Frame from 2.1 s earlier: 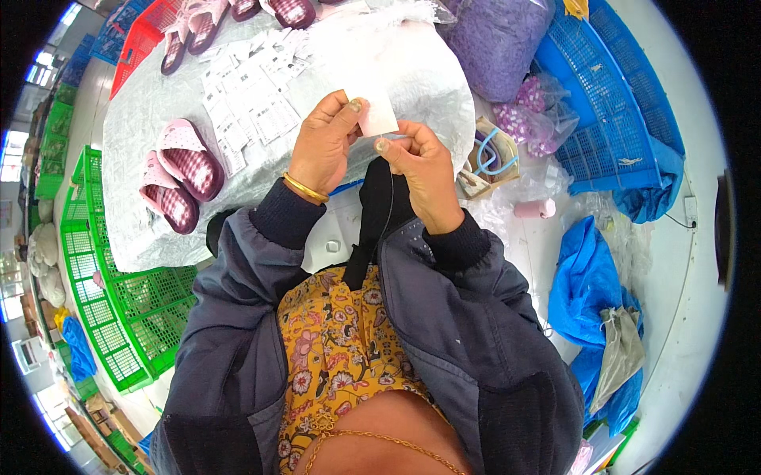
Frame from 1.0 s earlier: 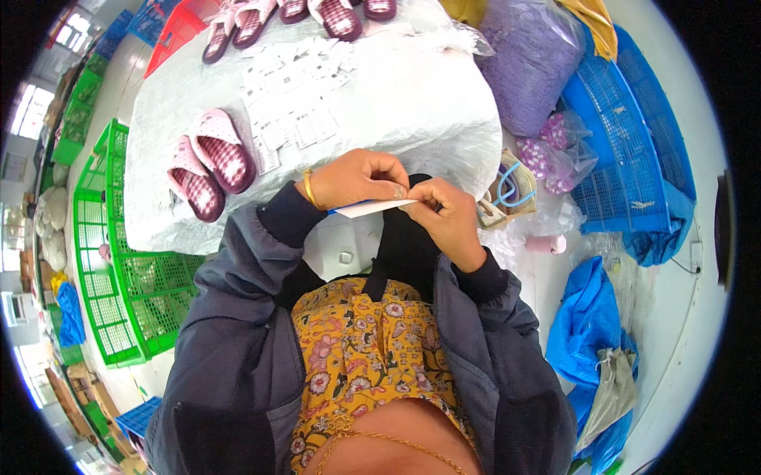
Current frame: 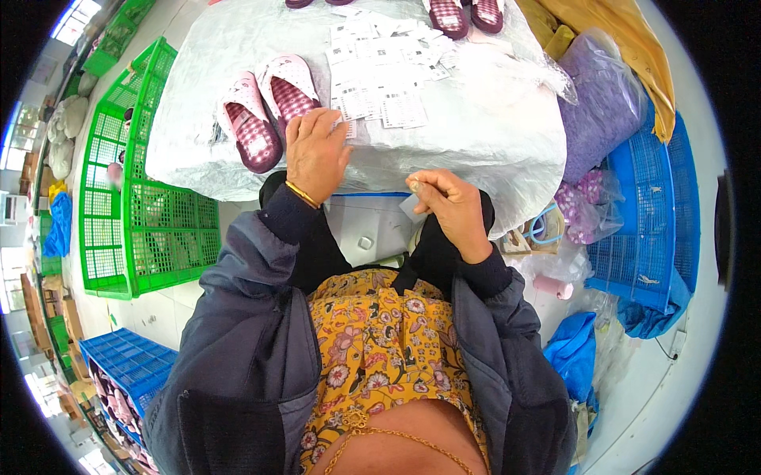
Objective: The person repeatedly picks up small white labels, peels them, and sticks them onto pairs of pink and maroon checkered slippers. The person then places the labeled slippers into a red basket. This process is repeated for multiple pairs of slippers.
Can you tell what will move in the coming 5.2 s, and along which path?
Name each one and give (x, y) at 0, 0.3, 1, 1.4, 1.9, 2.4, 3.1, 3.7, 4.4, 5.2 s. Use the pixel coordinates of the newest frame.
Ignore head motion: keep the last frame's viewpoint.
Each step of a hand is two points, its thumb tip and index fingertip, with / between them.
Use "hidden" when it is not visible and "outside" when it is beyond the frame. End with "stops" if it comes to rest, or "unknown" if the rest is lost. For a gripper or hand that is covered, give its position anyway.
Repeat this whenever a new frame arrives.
long white printed label: (346, 119) (347, 120) (382, 154) (373, 164) (377, 197) (378, 202) (392, 181) (393, 210) (419, 221) (418, 194)
left hand: (348, 146)/(346, 127) (341, 140)/(347, 131) (369, 185)/(361, 164) (369, 178)/(374, 175) (383, 193)/(383, 180) (383, 184)/(384, 175) (381, 185)/(381, 180) (382, 187)/(378, 189) (408, 99)/(409, 86) (415, 82)/(411, 76)
right hand: (416, 184)/(414, 181) (412, 181)/(407, 177) (391, 154)/(390, 152) (398, 179)/(399, 169) (397, 187)/(399, 175) (403, 182)/(403, 172) (397, 192)/(402, 178) (395, 216)/(400, 204) (415, 187)/(417, 182) (429, 186)/(432, 181)

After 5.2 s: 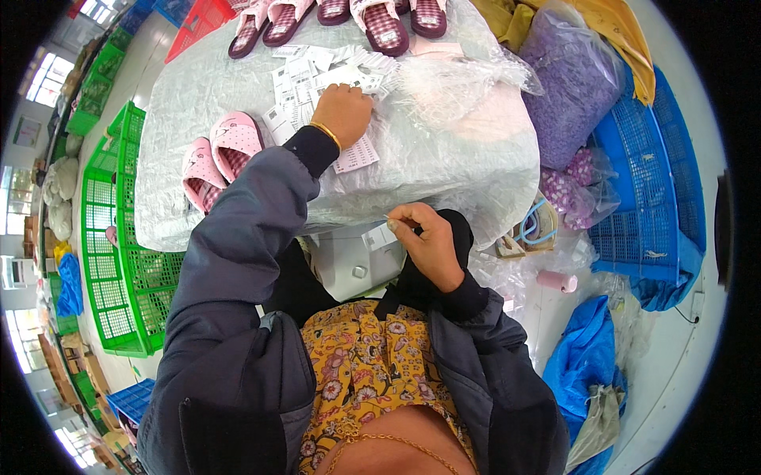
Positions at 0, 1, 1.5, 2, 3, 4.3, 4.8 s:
long white printed label: (379, 236) (387, 249) (378, 241) (357, 259) (373, 266) (403, 252) (394, 258)
long white printed label: (371, 97) (366, 155) (363, 191) (358, 186) (361, 225) (407, 236) (394, 238)
small white QR code label: hidden (393, 130) (393, 130) (393, 130) (393, 130) (379, 118) (358, 120)
left hand: (366, 112)/(360, 106) (328, 166)/(334, 160) (339, 203)/(326, 173) (343, 194)/(346, 184) (356, 219)/(363, 218) (375, 120)/(363, 122) (347, 113)/(337, 115)
right hand: (392, 224)/(394, 218) (391, 203)/(404, 179) (396, 198)/(394, 188) (376, 211)/(389, 181) (378, 225)/(376, 216) (404, 215)/(405, 210) (395, 212)/(396, 206)

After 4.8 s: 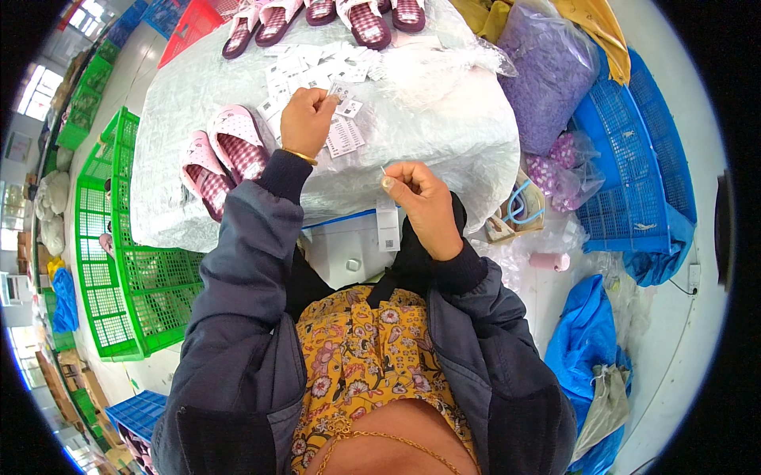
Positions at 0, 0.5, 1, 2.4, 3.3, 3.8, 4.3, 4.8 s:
long white printed label: (388, 228) (395, 217) (389, 218) (364, 221) (359, 238) (370, 218) (308, 221) (309, 203)
long white printed label: (386, 209) (386, 201) (381, 200) hidden hidden (324, 212) (266, 221) (259, 205)
small white QR code label: (347, 107) (346, 107) (327, 114) (358, 183) (346, 220) hidden hidden hidden
left hand: (338, 100)/(328, 103) (342, 109)/(321, 128) (323, 100)/(313, 126) (345, 181)/(352, 184) (335, 200)/(332, 199) (216, 182)/(219, 166) (330, 246)/(307, 184) (318, 232)/(306, 215)
right hand: (386, 183)/(387, 179) (383, 156)/(387, 144) (376, 157)/(380, 144) (368, 192)/(367, 184) (355, 207)/(355, 201) (347, 160)/(345, 160) (286, 188)/(285, 182) (266, 194)/(267, 184)

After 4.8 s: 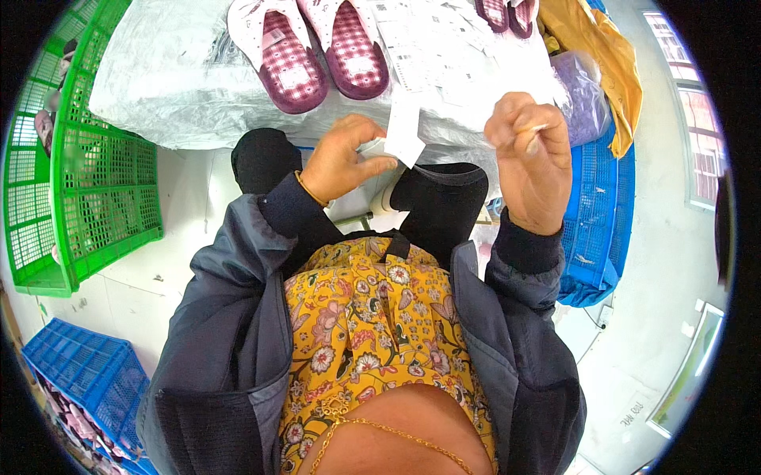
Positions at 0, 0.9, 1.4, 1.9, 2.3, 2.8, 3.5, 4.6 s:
pink slipper with maroon checkered insole: (347, 39) (347, 39) (339, 33) (340, 35) (339, 36) (342, 34) (339, 22) (339, 22)
long white printed label: (404, 133) (360, 153) (320, 135) (320, 135) (320, 135) (320, 135) hidden hidden
long white printed label: (403, 116) (327, 103) hidden hidden hidden hidden (316, 135) (316, 135)
left hand: (389, 166)/(383, 142) (293, 45)/(312, 25) (322, 34)/(315, 29) (315, 36)/(322, 31) (316, 36)/(324, 33) (325, 30)/(327, 23) (303, 9)/(307, 3) (285, 46)/(301, 34)
right hand: (519, 138)/(518, 128) (415, 75)/(413, 62) (344, 47)/(348, 46) (339, 57)/(348, 46) (332, 54)/(343, 46) (329, 52)/(345, 39) (363, 19)/(358, 18) (320, 60)/(322, 40)

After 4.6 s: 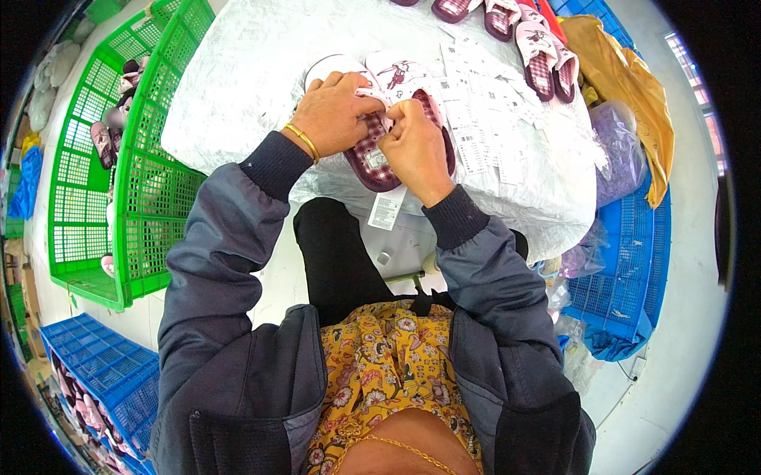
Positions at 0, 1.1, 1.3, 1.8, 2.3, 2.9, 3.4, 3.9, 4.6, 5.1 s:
pale pink hang tag: hidden hidden hidden hidden hidden (436, 219) (386, 162) (385, 161) (384, 159) (400, 159)
long white printed label: (385, 209) (385, 209) (385, 209) (385, 209) (387, 201) (430, 198) (432, 157) hidden hidden (425, 174)
left hand: (360, 120)/(375, 108) (361, 117)/(376, 107) (372, 114)/(378, 106) (362, 99)/(366, 93) (363, 94)/(360, 92) (365, 103)/(361, 103) (373, 109)/(373, 104) (366, 93)/(369, 98) (384, 127)/(387, 124) (389, 130)/(394, 125)
right hand: (393, 137)/(395, 118) (391, 130)/(393, 115) (391, 127)/(392, 113) (403, 143)/(412, 136) (388, 194)/(395, 186) (428, 207)/(442, 199) (398, 210)/(403, 191) (416, 154)/(412, 143) (412, 140)/(414, 137) (420, 135)/(422, 122)

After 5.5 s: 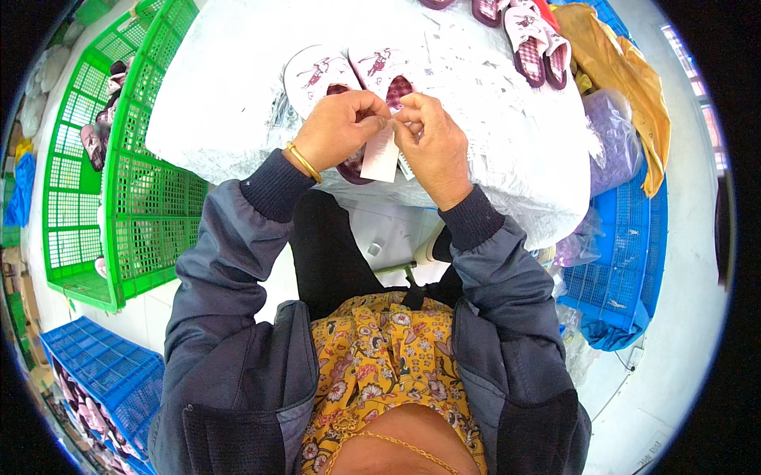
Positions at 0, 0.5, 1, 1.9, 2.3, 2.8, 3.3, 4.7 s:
pink slipper with maroon checkered insole: (331, 104) (331, 104) (331, 104) (331, 104) (331, 104) (331, 104) (331, 106) outside
pink slipper with maroon checkered insole: (391, 90) (391, 90) (391, 90) (391, 90) (391, 90) (391, 90) (390, 78) outside
left hand: (381, 121)/(383, 116) (379, 122)/(381, 115) (382, 127)/(385, 122) (372, 131)/(377, 121) (378, 129)/(371, 122) (374, 124)/(373, 119) (302, 93)/(293, 83) (279, 111)/(271, 100)
right hand: (400, 122)/(409, 104) (397, 127)/(405, 107) (397, 131)/(402, 113) (394, 129)/(401, 113) (389, 135)/(395, 117) (391, 127)/(400, 112) (359, 102)/(370, 71) outside

